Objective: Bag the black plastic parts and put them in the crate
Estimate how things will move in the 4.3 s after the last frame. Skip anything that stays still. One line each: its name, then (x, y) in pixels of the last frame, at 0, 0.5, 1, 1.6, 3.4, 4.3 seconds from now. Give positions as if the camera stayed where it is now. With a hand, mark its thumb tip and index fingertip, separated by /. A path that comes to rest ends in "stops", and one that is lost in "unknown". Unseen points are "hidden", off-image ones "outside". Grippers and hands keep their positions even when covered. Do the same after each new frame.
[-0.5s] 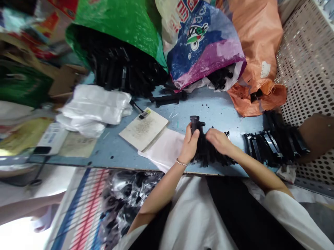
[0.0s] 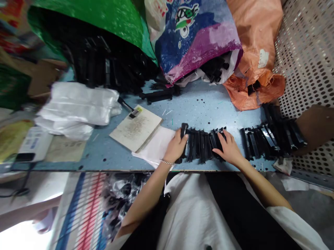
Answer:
black plastic part set: (184, 135) (188, 138) (194, 132) (186, 143) hidden hidden
black plastic part set: (194, 144) (194, 144) (194, 144) (194, 144) (196, 138) (184, 156)
left hand: (188, 135)/(184, 128) (179, 132)/(186, 130) (172, 150)/(172, 153) (160, 151)/(168, 142) (157, 180)/(156, 183) (163, 154)/(168, 144)
right hand: (213, 147)/(217, 134) (201, 150)/(201, 134) (200, 149)/(198, 145) (193, 152)/(184, 158) (202, 144)/(202, 141) (187, 162)/(182, 168)

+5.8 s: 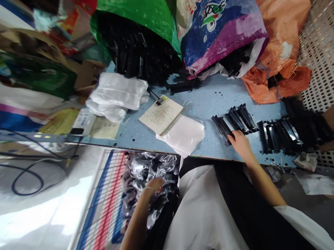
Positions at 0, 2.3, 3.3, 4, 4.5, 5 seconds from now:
black plastic part set: (236, 122) (222, 128) (205, 138) (205, 138) (169, 166) hidden
black plastic part set: (247, 119) (247, 119) (247, 119) (247, 119) (247, 119) (228, 122)
small clear plastic bag: hidden (186, 135) (192, 134) (203, 135) (169, 165) hidden
right hand: (229, 136)/(229, 134) (228, 131)/(223, 125) (208, 146)/(203, 150) (208, 146)/(208, 147) (228, 128)/(227, 123) (235, 127)/(229, 125)

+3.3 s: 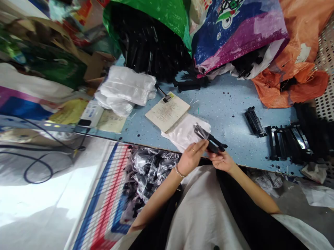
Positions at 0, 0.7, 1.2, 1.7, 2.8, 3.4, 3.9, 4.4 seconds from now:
black plastic part set: (210, 140) (211, 140) (173, 166) hidden hidden hidden hidden hidden
black plastic part set: (255, 122) (255, 122) (255, 122) (235, 126) (212, 143) (208, 137) hidden hidden
small clear plastic bag: (198, 135) (210, 137) (173, 164) hidden hidden hidden hidden hidden
small clear plastic bag: hidden hidden (190, 135) (190, 135) (195, 134) (206, 134) hidden hidden
left hand: (196, 149)/(204, 139) (201, 158)/(211, 153) (172, 181)/(174, 180) (177, 166)/(175, 167) (192, 139)/(195, 129) (211, 162)/(218, 149) unknown
right hand: (213, 148)/(207, 151) (214, 148)/(213, 149) (235, 131)/(234, 126) (242, 131)/(236, 128) (219, 152)/(210, 151) (212, 150)/(211, 148) (222, 147)/(220, 143) (225, 138)/(223, 134)

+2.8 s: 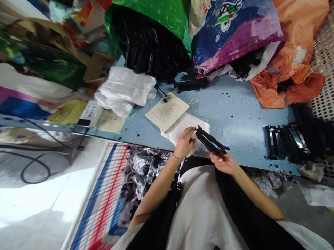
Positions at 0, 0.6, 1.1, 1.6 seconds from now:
black plastic part set: (211, 142) (208, 136) hidden hidden
small clear plastic bag: (194, 134) (206, 133) hidden hidden
left hand: (191, 139)/(195, 129) (211, 161)/(217, 148) unknown
right hand: (218, 152)/(210, 151) (211, 150)/(210, 147) (221, 146)/(219, 142) (224, 137)/(222, 134)

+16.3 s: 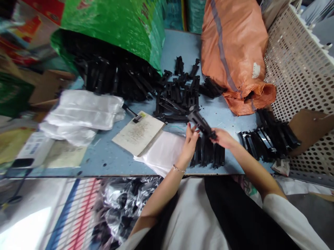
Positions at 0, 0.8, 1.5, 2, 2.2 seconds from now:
black plastic part set: (201, 123) (198, 139) (198, 138) (200, 140) (197, 139)
left hand: (197, 134)/(196, 126) (198, 132)/(202, 133) (199, 138)/(194, 130) (201, 137)/(199, 130) (199, 139)/(189, 126)
right hand: (211, 126)/(209, 135) (201, 157)/(202, 156) (199, 156)/(202, 163) (198, 165)/(206, 162) (199, 152)/(204, 167)

